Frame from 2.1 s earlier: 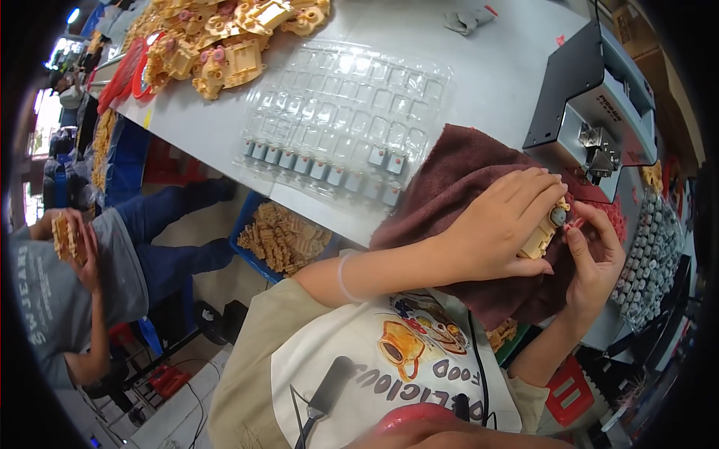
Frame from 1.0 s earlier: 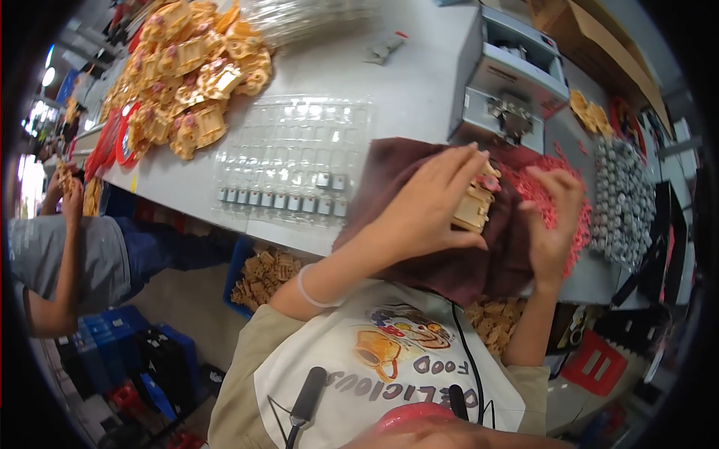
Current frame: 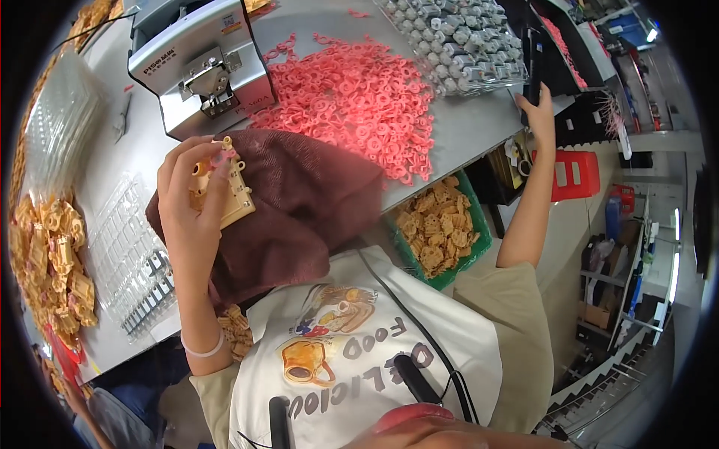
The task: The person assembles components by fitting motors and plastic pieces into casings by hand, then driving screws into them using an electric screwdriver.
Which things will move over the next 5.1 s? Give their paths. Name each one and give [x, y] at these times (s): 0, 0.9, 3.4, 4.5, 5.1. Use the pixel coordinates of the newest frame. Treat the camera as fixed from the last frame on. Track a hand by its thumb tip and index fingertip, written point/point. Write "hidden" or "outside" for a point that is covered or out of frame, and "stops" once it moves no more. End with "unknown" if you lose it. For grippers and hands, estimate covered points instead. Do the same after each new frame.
yellow plastic casing: [226, 190] [246, 184] [240, 193] [263, 201] [264, 203]
black electric screwdriver: [532, 73] [250, 3] [276, 51] [264, 73] [259, 70]
left hand: [224, 167]/[214, 148] [242, 159]/[230, 144] [235, 165]/[222, 149] [241, 158]/[227, 145] [246, 161]/[233, 147]
right hand: [520, 92]/[534, 79] outside [198, 29]/[190, 47] [157, 67]/[159, 82] [155, 75]/[160, 89]

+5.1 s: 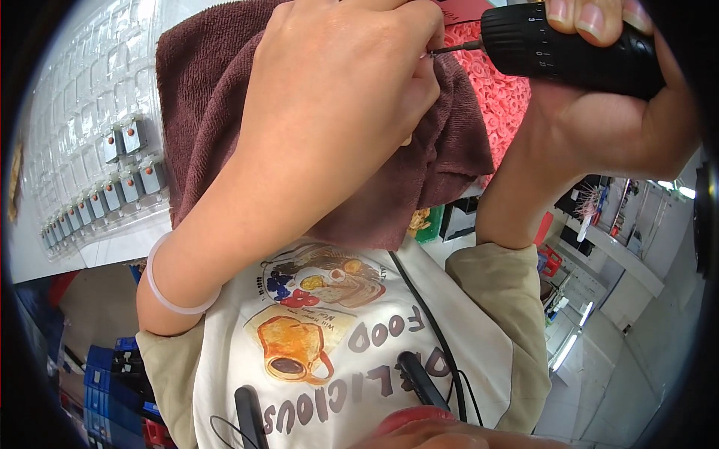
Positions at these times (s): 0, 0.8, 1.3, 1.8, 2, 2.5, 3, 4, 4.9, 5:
yellow plastic casing: [407, 139] [406, 137] [405, 138] [405, 136] [405, 141] [395, 85] [410, 114] [404, 100] [390, 84] [396, 83]
pink plastic motor clip: hidden hidden hidden hidden hidden [408, 48] [425, 45] [410, 34] [409, 39] [413, 40]
black electric screwdriver: [575, 51] [583, 46] [584, 50] [587, 49] [589, 53] hidden hidden hidden hidden hidden
left hand: [415, 69]/[416, 40] [412, 65]/[418, 41] [412, 65]/[417, 39] [411, 65]/[420, 40] [411, 64]/[420, 44] [410, 63]/[422, 17] [405, 52]/[424, 24] [439, 62]/[412, 7] [414, 59]/[390, 6] [418, 63]/[395, 8]

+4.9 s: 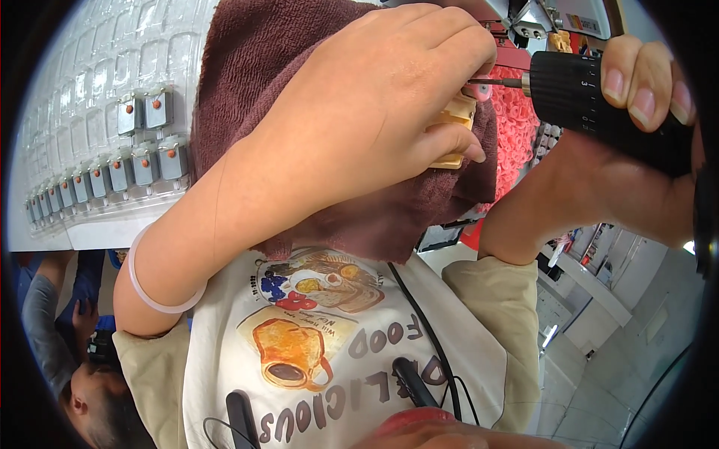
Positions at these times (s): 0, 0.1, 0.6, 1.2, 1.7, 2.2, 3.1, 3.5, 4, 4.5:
black electric screwdriver: hidden hidden hidden hidden hidden [645, 217] [615, 197] [609, 197] [596, 164] [585, 193]
left hand: [479, 108]/[470, 52] [481, 112]/[474, 56] [482, 120]/[480, 59] [473, 130]/[473, 61] [477, 125]/[476, 67] [438, 152]/[491, 61] unknown

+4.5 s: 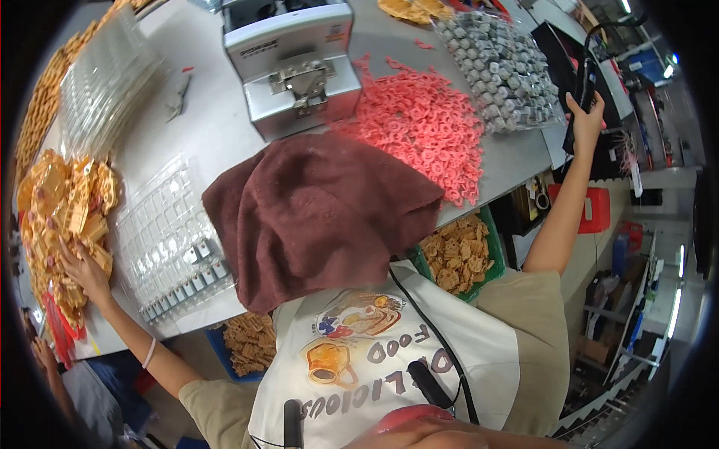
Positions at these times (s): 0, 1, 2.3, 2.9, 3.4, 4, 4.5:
black electric screwdriver: [581, 101] [561, 102] hidden hidden hidden hidden hidden
small grey motor: [203, 249] [203, 249] hidden [217, 233] [252, 229] [235, 226] [234, 174]
small grey motor: [191, 256] [191, 256] hidden [198, 242] [233, 232] [216, 226] hidden
left hand: [77, 246]/[59, 240] [82, 254]/[65, 247] [193, 262]/[188, 255] [207, 243]/[198, 231] [242, 233]/[240, 220] [224, 236]/[209, 212] [232, 190]/[224, 160]
right hand: [565, 91]/[587, 90] [323, 11]/outside [313, 192]/[333, 150] [312, 225]/[298, 147] [304, 223]/[302, 137] [349, 179]/[363, 132] [372, 169]/[375, 138]

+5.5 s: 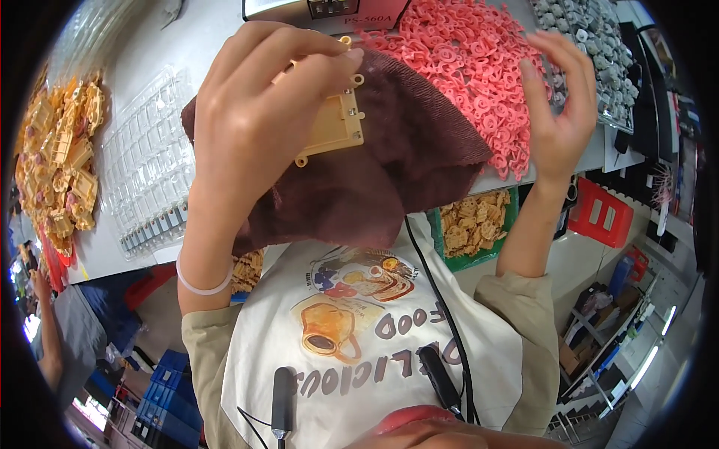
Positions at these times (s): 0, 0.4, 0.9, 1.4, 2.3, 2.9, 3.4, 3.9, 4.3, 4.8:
black electric screwdriver: hidden hidden hidden hidden hidden hidden hidden [639, 102] [621, 97] [688, 168]
yellow plastic casing: [326, 107] [324, 107] [319, 96] [318, 105] [322, 104] [324, 104] [324, 104] [345, 127] [347, 116] [348, 120]
small grey motor: [301, 61] [337, 56] [337, 67] [326, 69] [327, 70] [328, 71] hidden hidden hidden hidden
pink plastic motor clip: hidden hidden hidden [369, 24] [359, 48] [322, 62] [334, 56] hidden hidden hidden
left hand: [323, 70]/[340, 54] [327, 66]/[327, 48] [342, 119]/[329, 60] [369, 128]/[333, 21] unknown
right hand: [524, 58]/[531, 36] outside outside [398, 20]/[388, 4] [354, 63]/[327, 36] [326, 75]/[333, 51] [343, 63]/[359, 40] [650, 128]/[656, 128] [610, 126]/[618, 114] [672, 149]/[679, 151]

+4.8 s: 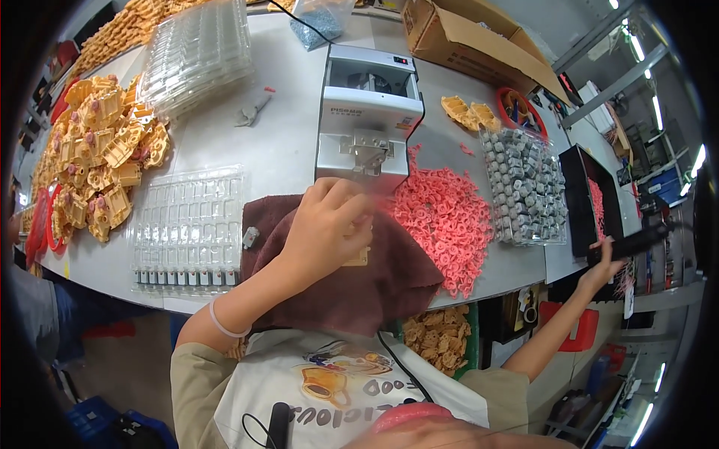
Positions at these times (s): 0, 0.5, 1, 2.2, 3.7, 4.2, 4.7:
black electric screwdriver: [626, 246] [579, 144] [445, 106] [440, 125] [423, 185] stops
yellow plastic casing: [357, 249] [364, 253] [369, 259] stops
right hand: [609, 239]/[617, 238] [580, 127]/[575, 125] [412, 54]/[444, 37] [407, 77]/[434, 46] [443, 150]/[426, 159] [445, 155]/[429, 161] [447, 160]/[433, 164]

